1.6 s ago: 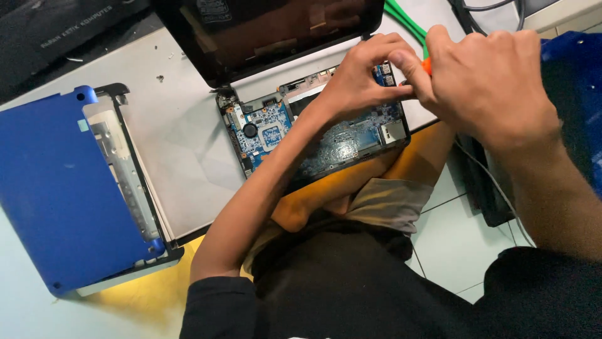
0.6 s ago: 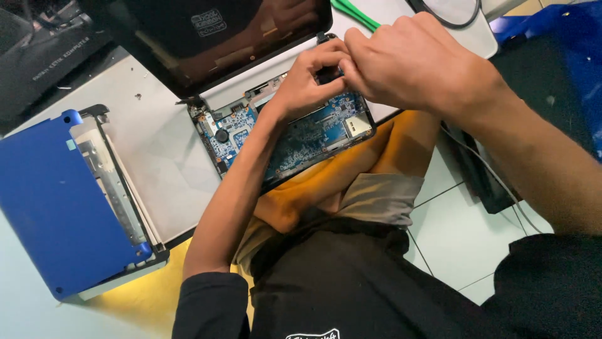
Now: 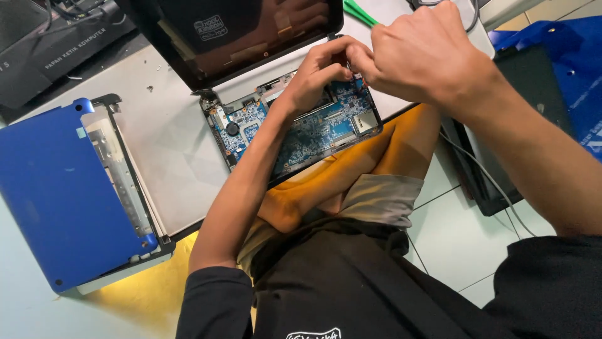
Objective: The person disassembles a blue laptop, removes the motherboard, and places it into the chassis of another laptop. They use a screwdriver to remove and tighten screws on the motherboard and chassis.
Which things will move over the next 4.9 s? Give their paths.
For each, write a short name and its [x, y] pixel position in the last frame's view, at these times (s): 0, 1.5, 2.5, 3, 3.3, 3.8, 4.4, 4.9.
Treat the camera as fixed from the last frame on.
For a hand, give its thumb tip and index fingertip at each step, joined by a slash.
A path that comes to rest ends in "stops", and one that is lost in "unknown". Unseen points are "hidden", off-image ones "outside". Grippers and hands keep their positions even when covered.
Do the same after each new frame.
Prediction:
orange and black screwdriver: hidden [363, 79] [383, 61] [374, 78] [373, 73] [379, 70] [372, 71] [381, 71]
left hand: [348, 76]/[370, 61] [356, 134]/[355, 89] [346, 130]/[342, 92] [345, 129]/[327, 83] [345, 129]/[326, 84] [346, 128]/[328, 84] [305, 124]/[314, 92] [289, 129]/[285, 109]
right hand: [353, 49]/[389, 48] [343, 46]/[392, 58] [365, 79]/[391, 54] [367, 85]/[386, 77] [352, 77]/[384, 58] [365, 66]/[391, 60] [357, 66]/[378, 61] [370, 73]/[379, 66]

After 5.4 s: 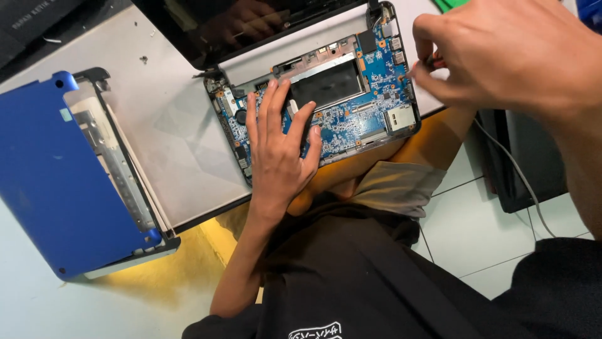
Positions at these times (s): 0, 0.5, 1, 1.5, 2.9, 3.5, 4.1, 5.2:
orange and black screwdriver: [434, 63] [435, 69] [473, 5] [416, 16] [469, 70] [472, 75] [424, 46] [445, 47]
left hand: [314, 124]/[313, 106] [319, 127]/[312, 106] [304, 168]/[291, 131] [297, 149]/[266, 103] [303, 171]/[271, 128] [343, 165]/[333, 136] [381, 128]/[425, 43] [340, 29]/[375, 24]
right hand: [422, 69]/[444, 49] [432, 75]/[450, 65] [444, 15]/outside [404, 18]/[408, 1] [450, 64]/[462, 67] [445, 69]/[460, 69] [410, 68]/[423, 58] [425, 64]/[432, 25]

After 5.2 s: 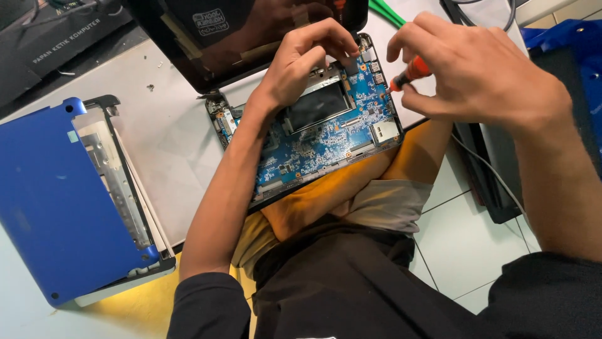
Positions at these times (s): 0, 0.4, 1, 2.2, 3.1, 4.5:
orange and black screwdriver: [414, 71] [414, 62] [414, 66] [382, 37] [393, 34] [374, 5]
left hand: [324, 58]/[353, 53] [328, 60]/[351, 59] [329, 59]/[350, 60] [329, 83]/[338, 66] [352, 68]/[343, 59] [258, 43]/[263, 41]
right hand: [399, 85]/[401, 54] [387, 80]/[414, 53] [395, 80]/[408, 61] [364, 49]/[380, 29] [365, 42]/[388, 24] [387, 1]/[395, 18]

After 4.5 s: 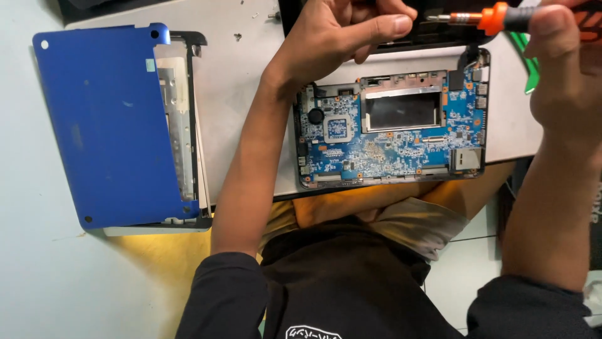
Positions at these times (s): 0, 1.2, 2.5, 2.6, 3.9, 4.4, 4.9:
orange and black screwdriver: [522, 20] [516, 11] [402, 68] [401, 69] [366, 73] [361, 59] [357, 91]
left hand: [405, 28]/[405, 26] outside [346, 123]/[345, 95] [345, 123]/[346, 94] [353, 112]/[353, 67] [356, 93]/[363, 79] [363, 95]/[361, 76]
right hand: [545, 21]/[535, 42] [535, 5]/outside [390, 70]/[393, 61] [386, 70]/[392, 61] [358, 46]/[418, 69] [341, 72]/[377, 54] [331, 57]/[384, 57]

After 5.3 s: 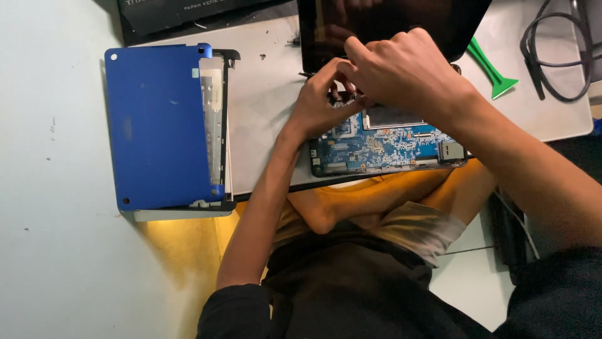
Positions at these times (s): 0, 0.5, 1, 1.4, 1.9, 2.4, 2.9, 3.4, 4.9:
orange and black screwdriver: [359, 91] [357, 88] [355, 86] [364, 83] [365, 77] [471, 68] [497, 82] [486, 89] [455, 100]
left hand: [364, 94]/[361, 80] [366, 95]/[366, 83] [363, 95]/[365, 83] [335, 84]/[358, 73] [328, 87]/[352, 76] [331, 137]/[332, 112] [330, 138]/[326, 120] [329, 134]/[327, 120] [308, 130]/[306, 97]
right hand: [338, 69]/[364, 61] [347, 69]/[387, 66] [348, 69]/[366, 60] [360, 85]/[383, 71] [357, 83]/[377, 65] [471, 66]/[469, 62] [495, 77]/[505, 74] [482, 89]/[496, 71] [326, 94]/[321, 95]

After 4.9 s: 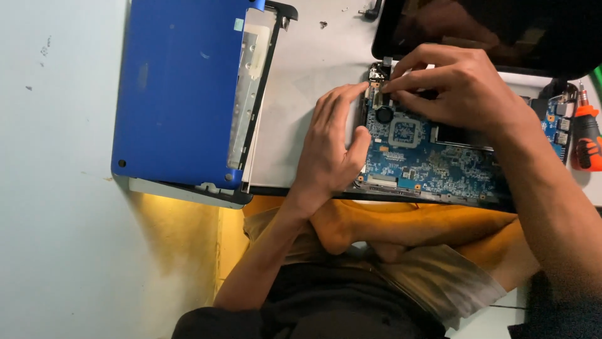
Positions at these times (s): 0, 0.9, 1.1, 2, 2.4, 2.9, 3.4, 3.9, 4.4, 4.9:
left hand: [361, 129]/[369, 88] [377, 135]/[381, 106] [377, 135]/[381, 105] [374, 136]/[376, 102] [370, 138]/[380, 108] [366, 139]/[370, 92] [367, 140]/[374, 92] [373, 137]/[373, 94] [370, 135]/[380, 91] [374, 135]/[371, 91]
right hand: [392, 90]/[385, 90] [389, 100]/[380, 87] [387, 93]/[380, 84] [386, 91]/[383, 84] [400, 99]/[380, 97] [411, 111]/[383, 101] [428, 101]/[383, 84] [417, 108]/[384, 95] [425, 101]/[384, 97] [403, 124]/[380, 101]

